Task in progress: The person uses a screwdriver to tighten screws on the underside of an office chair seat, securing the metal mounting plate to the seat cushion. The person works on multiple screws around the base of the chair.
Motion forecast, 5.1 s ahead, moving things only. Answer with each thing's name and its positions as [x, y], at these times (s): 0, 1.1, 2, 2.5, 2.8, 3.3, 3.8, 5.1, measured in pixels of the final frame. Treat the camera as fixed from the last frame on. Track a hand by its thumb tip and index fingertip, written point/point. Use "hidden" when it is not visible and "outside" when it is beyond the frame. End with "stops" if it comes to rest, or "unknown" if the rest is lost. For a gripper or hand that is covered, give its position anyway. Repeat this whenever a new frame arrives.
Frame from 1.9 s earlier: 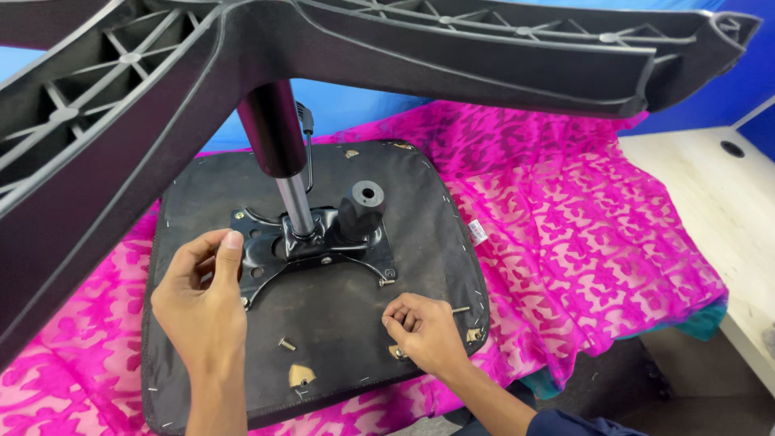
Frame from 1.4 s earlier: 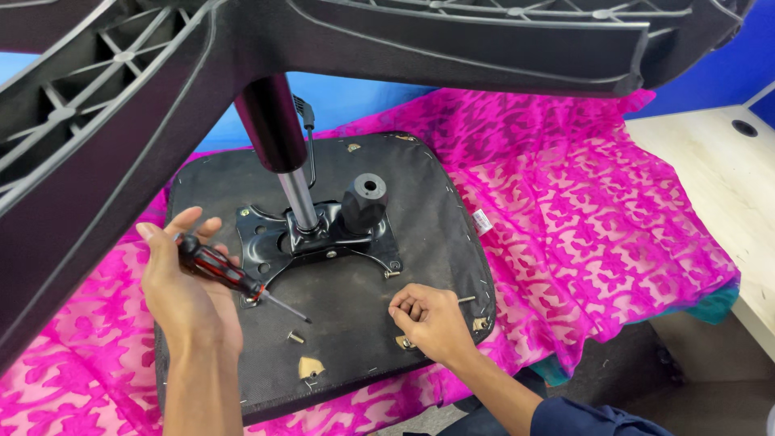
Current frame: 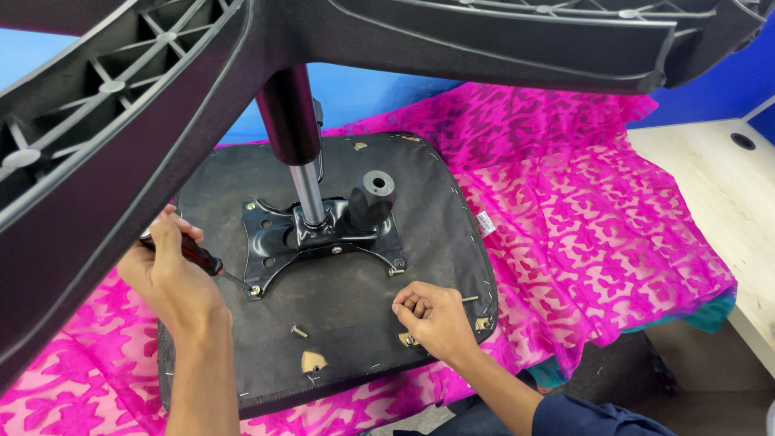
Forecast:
red and black screwdriver: [200, 257] [208, 219] [207, 222] [216, 212] [235, 221] [237, 218] [236, 229] [222, 247]
left hand: [152, 205]/[175, 210] [216, 181]/[204, 205] [205, 179]/[239, 205] [245, 186]/[218, 203] [260, 192]/[233, 218] [273, 180]/[278, 199] [203, 185]/[242, 184] [163, 206]/[224, 206]

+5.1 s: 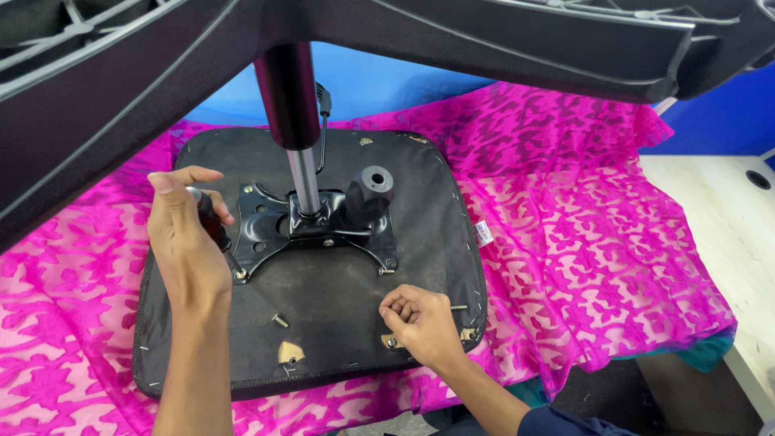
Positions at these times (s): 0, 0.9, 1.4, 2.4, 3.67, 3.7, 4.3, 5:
red and black screwdriver: [213, 225] [168, 219] [208, 226] [209, 189] [206, 197] [208, 198] [199, 198] [220, 209]
left hand: [157, 178]/[220, 186] [197, 167]/[195, 192] [164, 180]/[203, 170] [248, 154]/[241, 166] [241, 168]/[230, 189] [244, 167]/[234, 187] [216, 163]/[227, 191] [185, 164]/[226, 184]

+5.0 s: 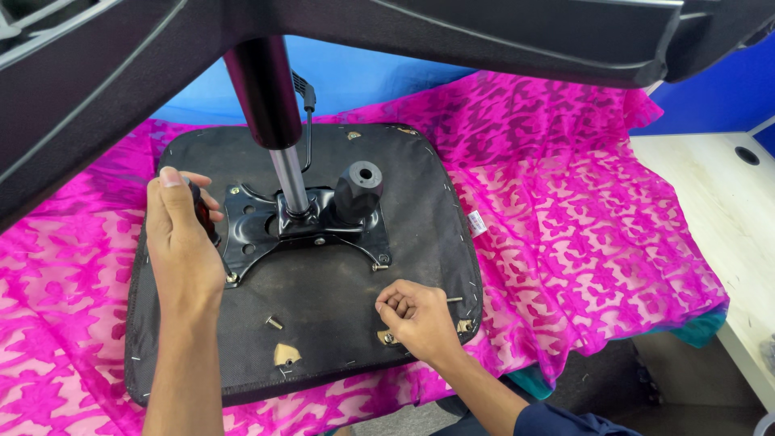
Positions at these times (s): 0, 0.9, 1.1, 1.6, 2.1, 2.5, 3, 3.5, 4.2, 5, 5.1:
red and black screwdriver: [205, 218] [208, 222] [205, 222] [209, 219] [203, 224] [201, 225] [200, 207] [188, 222] [162, 234] [192, 218] [190, 217]
left hand: [163, 174]/[209, 191] [176, 171]/[209, 170] [170, 168]/[200, 155] [179, 170]/[209, 165] [171, 171]/[200, 165] [168, 169]/[196, 165] [224, 180]/[200, 180] [215, 191]/[182, 217] [177, 185]/[212, 215] [203, 194]/[196, 193] [211, 193]/[187, 200]

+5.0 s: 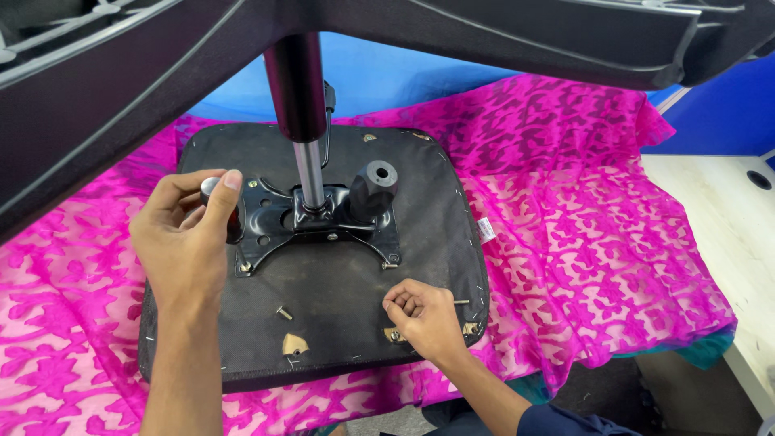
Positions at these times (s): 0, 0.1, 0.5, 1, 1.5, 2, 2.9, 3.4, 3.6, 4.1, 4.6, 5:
red and black screwdriver: [219, 203] [217, 202] [199, 215] [200, 214] [215, 217] [218, 217] [225, 217] [199, 212] [206, 212] [222, 205] [218, 192] [229, 207]
left hand: [230, 180]/[224, 180] [238, 180]/[215, 186] [228, 179]/[219, 206] [232, 171]/[232, 193] [248, 179]/[247, 203] [248, 179]/[248, 206] [251, 191]/[215, 211] [229, 176]/[229, 183] [235, 174]/[234, 194] [249, 176]/[246, 197] [234, 176]/[238, 182] [258, 183]/[221, 200]

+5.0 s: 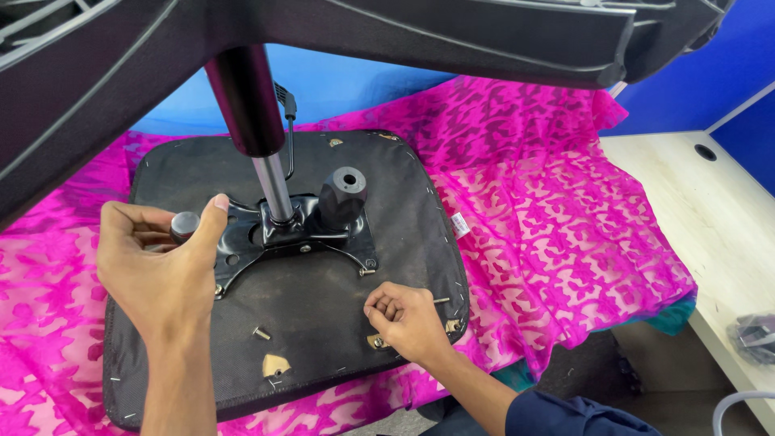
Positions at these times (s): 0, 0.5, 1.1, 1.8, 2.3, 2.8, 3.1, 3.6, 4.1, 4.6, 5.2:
red and black screwdriver: [185, 229] [187, 225] [227, 204] [181, 214] [182, 227] [151, 249] [156, 254] [170, 248] [200, 240] [187, 253] [178, 259]
left hand: [216, 200]/[176, 222] [225, 183]/[224, 197] [211, 166]/[234, 185] [213, 181]/[198, 211] [218, 186]/[223, 242] [182, 196]/[199, 257] [194, 204]/[201, 260] [179, 204]/[208, 252] [172, 201]/[199, 213] [172, 211]/[156, 223] [138, 211]/[157, 206]

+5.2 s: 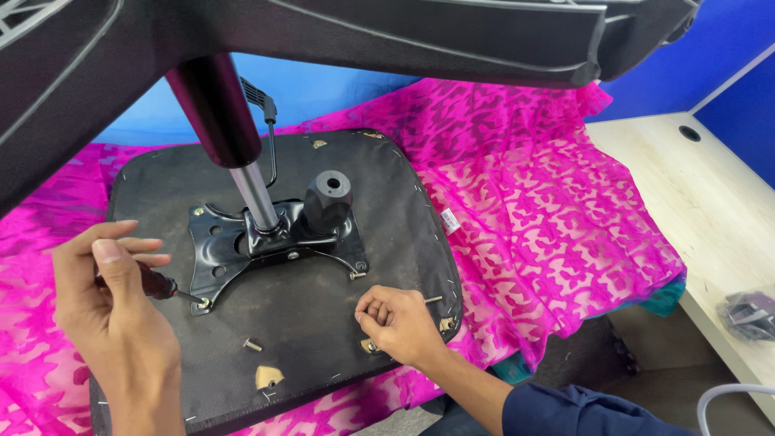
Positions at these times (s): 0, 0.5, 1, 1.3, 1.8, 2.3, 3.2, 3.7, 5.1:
red and black screwdriver: [153, 283] [161, 279] [147, 278] [154, 276] [179, 251] [129, 293] [142, 314] [168, 265] [201, 213]
left hand: [104, 237]/[126, 228] [122, 231]/[154, 229] [76, 239]/[130, 233] [103, 237]/[144, 231] [215, 224]/[197, 224] [158, 233]/[168, 279] [110, 252]/[133, 284] [207, 219]/[209, 245] [183, 180]/[214, 212]

